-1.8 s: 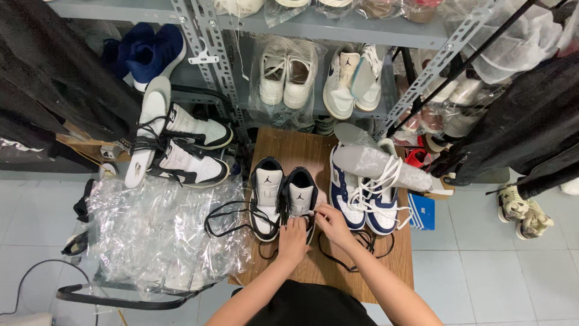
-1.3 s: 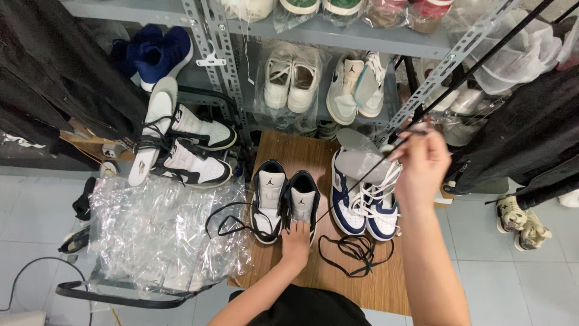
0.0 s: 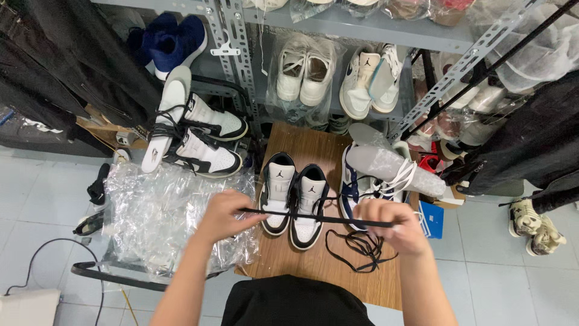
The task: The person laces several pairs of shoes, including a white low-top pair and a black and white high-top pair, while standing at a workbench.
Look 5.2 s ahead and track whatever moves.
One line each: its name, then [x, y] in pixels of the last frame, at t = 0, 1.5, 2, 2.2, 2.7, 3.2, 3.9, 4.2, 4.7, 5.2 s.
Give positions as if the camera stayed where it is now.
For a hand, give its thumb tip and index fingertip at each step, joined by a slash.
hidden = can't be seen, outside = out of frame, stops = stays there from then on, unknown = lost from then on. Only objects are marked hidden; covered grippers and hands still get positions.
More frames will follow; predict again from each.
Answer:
black shoelace: [312, 217] [318, 216] [308, 218] [285, 219] [224, 266] [272, 215] [275, 213] stops
left hand: [261, 218]/[248, 215] [239, 205]/[239, 198] [273, 209]/[274, 199] [278, 213]/[279, 204] [280, 216]/[280, 213] [271, 210]/[270, 210] [272, 214]/[273, 211] [285, 218]/[288, 217] stops
right hand: [392, 228]/[390, 236] [411, 225]/[407, 237] [353, 236]/[342, 235] [294, 243]/[280, 225] [231, 273]/[223, 262] [294, 225]/[294, 213] [291, 222]/[294, 218] [294, 222]/[293, 220] [300, 219]/[300, 216] [299, 219]/[299, 215]

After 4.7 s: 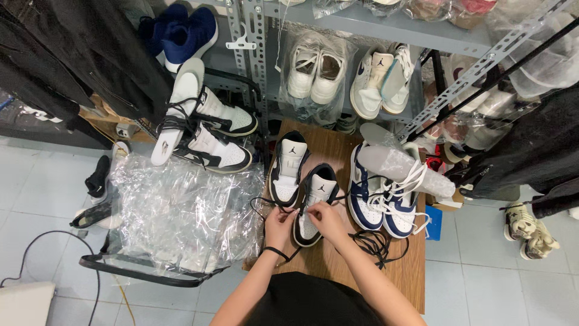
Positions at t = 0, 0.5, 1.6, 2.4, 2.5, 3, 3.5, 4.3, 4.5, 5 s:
black and white low-top sneaker: [316, 205] [317, 203] [318, 204] [316, 204] [316, 204] [317, 204] [318, 208] [327, 210] stops
black shoelace: [285, 210] [287, 209] [290, 210] [289, 208] [289, 208] [311, 208] [339, 205] [337, 202] [336, 203] [338, 210]
left hand: [296, 212]/[292, 210] [296, 211]/[294, 211] [296, 208]/[299, 211] [297, 206]/[297, 206] [299, 208]/[300, 207] [302, 209]/[295, 208] [306, 230]/[299, 220] [324, 200]/[328, 197] [323, 200]/[325, 196] [333, 204]/[336, 200]
right hand: [309, 215]/[309, 212] [307, 215]/[308, 211] [306, 216]/[308, 213] [304, 217]/[307, 213] [304, 217]/[308, 213] [337, 212]/[335, 208] [376, 187]/[378, 183] [356, 202]/[360, 187] [356, 202]/[357, 201] [348, 205]/[349, 198]

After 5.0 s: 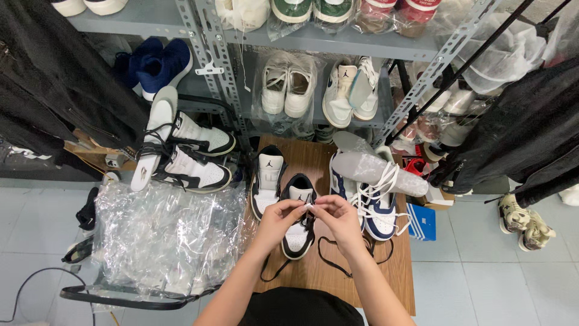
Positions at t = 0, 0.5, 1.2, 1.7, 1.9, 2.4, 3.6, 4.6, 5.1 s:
black shoelace: [308, 216] [305, 216] [302, 216] [296, 219] [294, 218] [294, 219] [293, 177] [302, 211] [293, 161]
left hand: [303, 210]/[306, 206] [303, 215]/[305, 214] [302, 214]/[301, 211] [299, 198]/[297, 191] [297, 197]/[296, 192] [302, 191]/[301, 185] [268, 69]/[266, 79] [288, 130]/[267, 142] [277, 46]/[274, 55]
right hand: [316, 209]/[317, 202] [311, 213]/[307, 202] [316, 204]/[311, 197] [313, 243]/[318, 236] [310, 242]/[311, 242] [294, 252]/[300, 263] [302, 256]/[312, 273] [295, 257]/[316, 243] [295, 261]/[314, 245]

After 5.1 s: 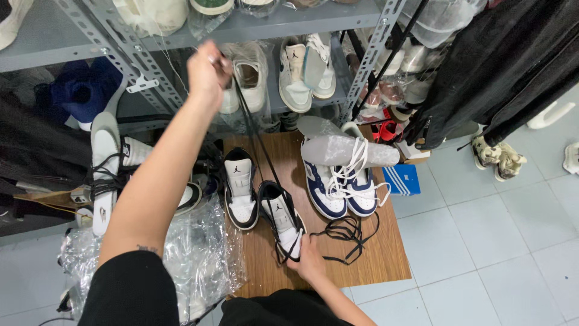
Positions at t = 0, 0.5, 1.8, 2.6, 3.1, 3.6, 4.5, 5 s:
black and white low-top sneaker: [281, 221] [274, 195] [276, 223] [271, 234] [270, 240] [268, 240] [275, 237] [273, 237]
black shoelace: [262, 163] [245, 106] [256, 169] [275, 217] [255, 175] stops
left hand: [209, 46]/[208, 57] outside/[199, 18] [237, 91]/[230, 91] [283, 242]/[279, 237] [282, 226]/[271, 228] [266, 208]/[256, 207] [274, 206]/[269, 202] [265, 203]/[267, 196]
right hand: [288, 261]/[304, 240] [285, 262]/[297, 250] [294, 242]/[299, 231] [294, 229]/[296, 227] [288, 229]/[295, 214] [286, 227]/[291, 220] [294, 213]/[293, 206] [297, 204]/[286, 201]

